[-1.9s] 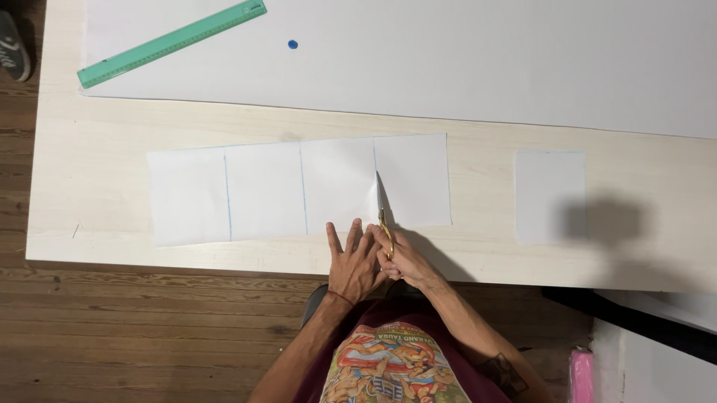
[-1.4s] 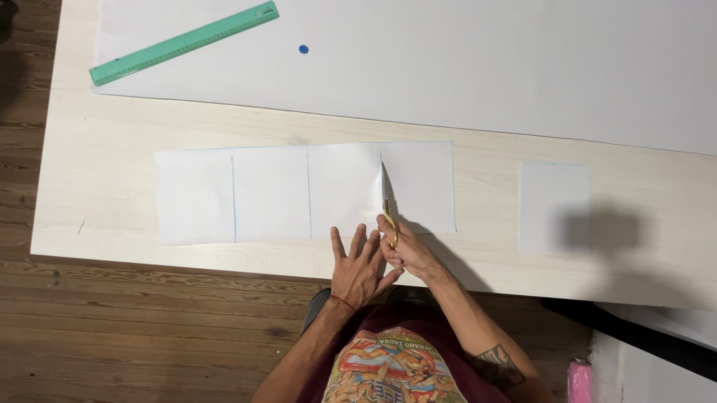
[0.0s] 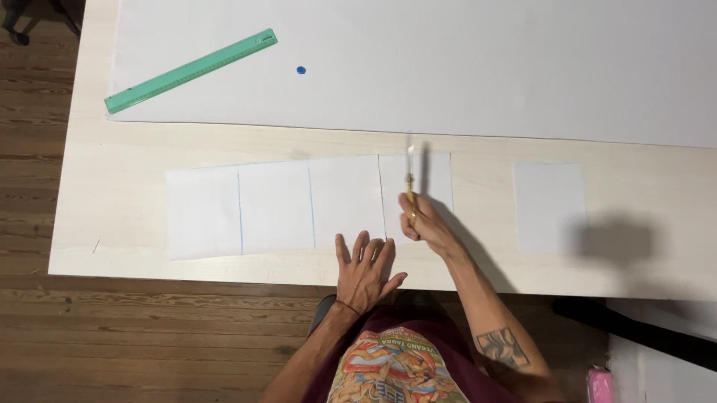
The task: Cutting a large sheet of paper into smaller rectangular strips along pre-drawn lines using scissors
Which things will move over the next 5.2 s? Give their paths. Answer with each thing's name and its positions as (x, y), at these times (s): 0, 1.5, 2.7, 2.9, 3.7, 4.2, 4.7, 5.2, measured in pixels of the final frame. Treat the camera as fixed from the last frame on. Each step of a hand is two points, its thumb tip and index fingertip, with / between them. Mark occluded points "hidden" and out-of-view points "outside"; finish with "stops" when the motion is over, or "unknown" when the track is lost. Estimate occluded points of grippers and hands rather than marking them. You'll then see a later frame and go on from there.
gold-handled scissors: (410, 185) (621, 204) (594, 176) (592, 174) (573, 157) (573, 158) (577, 205) (384, 282)
white paper strip with blue lines: (276, 206) (295, 209) (295, 209) (295, 209) (295, 209) (295, 209) (284, 211) (333, 201)
white paper rectangle: (418, 194) (554, 208) (520, 211) (520, 209) (516, 208) (517, 208) stops
left hand: (406, 274)/(391, 241) (550, 265)/(539, 228) (500, 212)/(492, 192) (496, 214)/(491, 193) (499, 254)/(497, 236) (503, 256)/(498, 233) (319, 224)/(305, 213) (350, 218)/(328, 185)
right hand: (401, 192)/(397, 208) (585, 221)/(607, 216) (558, 197)/(578, 187) (559, 196)/(577, 186) (557, 179)/(571, 168) (555, 180)/(570, 167) (572, 207)/(549, 212) (390, 294)/(382, 315)

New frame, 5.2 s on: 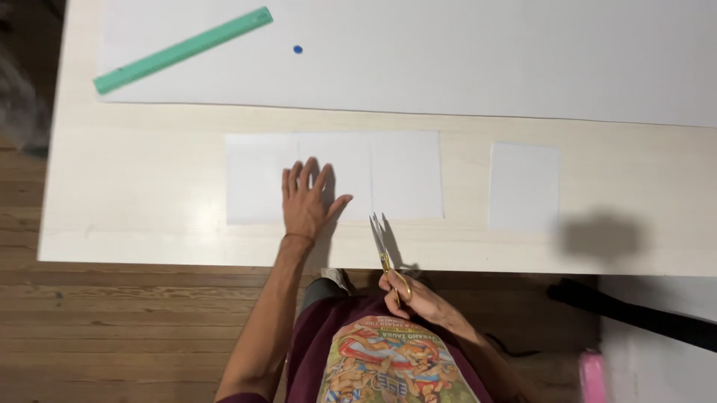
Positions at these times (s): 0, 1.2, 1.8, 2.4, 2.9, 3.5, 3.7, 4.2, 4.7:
gold-handled scissors: (387, 261) (401, 257) (399, 256) (398, 250) (396, 244) (398, 238) (396, 237) (394, 231) (391, 218)
white paper strip with blue lines: (335, 177) (362, 176) (359, 177) (354, 184) (351, 191) stops
left hand: (352, 196)/(328, 164) (393, 220)/(394, 221) (392, 221)/(389, 226) (390, 231)/(389, 230) (387, 239)/(383, 240) (392, 251)/(393, 239) (396, 255)/(389, 237) (399, 262)/(390, 236) (407, 267)/(393, 237)
right hand: (393, 272)/(385, 293) (393, 266)/(386, 291) (391, 268)/(382, 286) (391, 261)/(383, 281) (389, 251)/(376, 270) (395, 243)/(388, 265) (393, 243)/(389, 269) (386, 235)/(376, 264) (384, 222)/(377, 243)

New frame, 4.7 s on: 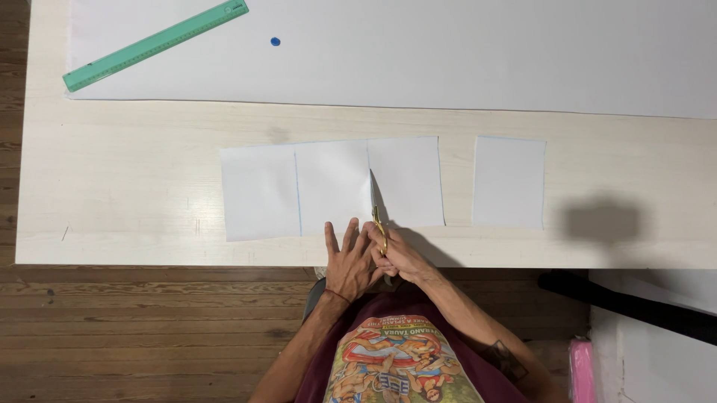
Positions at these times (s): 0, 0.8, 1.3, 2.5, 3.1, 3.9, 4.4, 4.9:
gold-handled scissors: (376, 215) (373, 189) (376, 167) (571, 191) (574, 174) (617, 173) (468, 220) (405, 259)
white paper strip with blue lines: (334, 187) (333, 188) (299, 191) (311, 191) (311, 191) (311, 191) (353, 181) (390, 166)
white paper rectangle: hidden hidden (410, 181) (514, 186) (506, 185) stops
left hand: (393, 264)/(379, 233) (396, 262)/(381, 231) (397, 260)/(384, 226) (508, 231)/(502, 228) (508, 231)/(492, 204) (415, 208)/(409, 187) (361, 212)/(334, 180) (377, 216)/(372, 203)
right hand: (369, 219)/(363, 240) (366, 190)/(363, 212) (368, 168)/(365, 190) (538, 211)/(559, 208) (544, 188)/(561, 186) (579, 179)/(586, 184) (473, 239)/(471, 279) (403, 272)/(395, 295)

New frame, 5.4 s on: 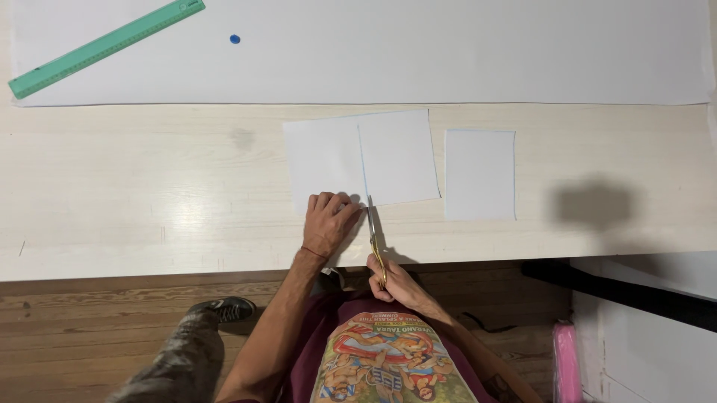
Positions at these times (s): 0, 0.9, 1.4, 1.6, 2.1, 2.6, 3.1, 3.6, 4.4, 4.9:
gold-handled scissors: (374, 242) (377, 239) (378, 239) (377, 239) (377, 239) (375, 237) (376, 232) (376, 225) (374, 214) (374, 212)
left hand: (359, 207)/(356, 208) (366, 205)/(366, 209) (366, 205)/(365, 208) (365, 204)/(365, 208) (366, 204)/(365, 206) (364, 204)/(364, 205) (364, 208)/(363, 207) (365, 211)/(364, 211) (364, 212)/(361, 212) (377, 231)/(370, 216)
right hand: (372, 258)/(359, 274) (376, 256)/(363, 269) (377, 257)/(363, 268) (376, 255)/(362, 267) (375, 255)/(363, 270) (372, 253)/(366, 271) (372, 244)/(364, 262) (369, 236)/(362, 255) (370, 222)/(362, 244) (374, 218)/(371, 242)

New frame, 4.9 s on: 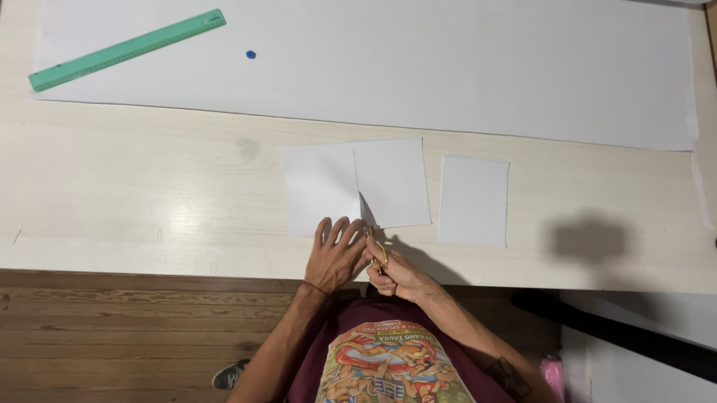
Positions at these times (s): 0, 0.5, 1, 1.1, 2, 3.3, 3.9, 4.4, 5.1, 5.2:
gold-handled scissors: (371, 232) (365, 234) (363, 227) (362, 223) (358, 198) (399, 172) (557, 210) stops
white paper strip with blue lines: (357, 186) (353, 186) (354, 186) (353, 187) (352, 186) (315, 195) (300, 190) (387, 182) (386, 205) (386, 206)
white paper rectangle: hidden hidden hidden hidden hidden (383, 182) (383, 182) (383, 182) (404, 213) (407, 219)
left hand: (372, 250)/(366, 235) (363, 255)/(361, 233) (373, 262)/(363, 231) (374, 264)/(363, 231) (383, 260)/(365, 230) (365, 254)/(349, 220) (313, 232)/(312, 234) (417, 228)/(402, 219) (367, 183)/(368, 175) (365, 190)/(362, 181)
right hand: (370, 238)/(365, 261) (358, 241)/(350, 270) (356, 229)/(349, 249) (355, 226)/(351, 247) (351, 199)/(348, 217) (403, 181)/(386, 197) (538, 221)/(556, 228) (544, 227)/(557, 222) (456, 204)/(486, 179) (412, 214)/(441, 172)

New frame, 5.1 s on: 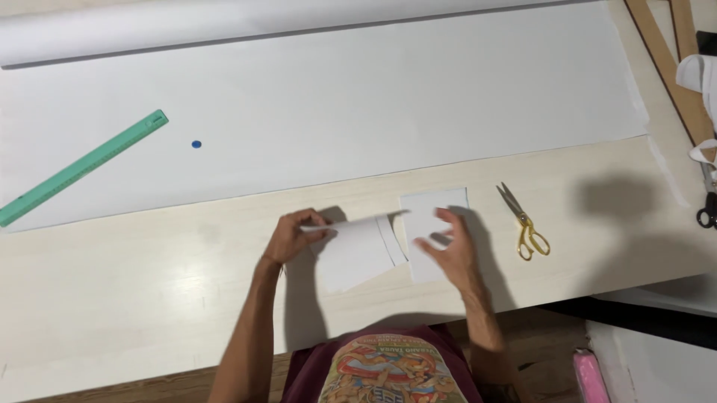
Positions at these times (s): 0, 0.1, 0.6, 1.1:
white paper strip with blue lines: (350, 253) (347, 257) (436, 240) (436, 238)
left hand: (327, 236)/(326, 228) (325, 244)/(320, 237) (412, 235)/(381, 193) (421, 239)/(386, 215)
right hand: (416, 240)/(440, 208) (373, 261)/(395, 211) (442, 240)/(464, 213) (466, 240)/(472, 206)

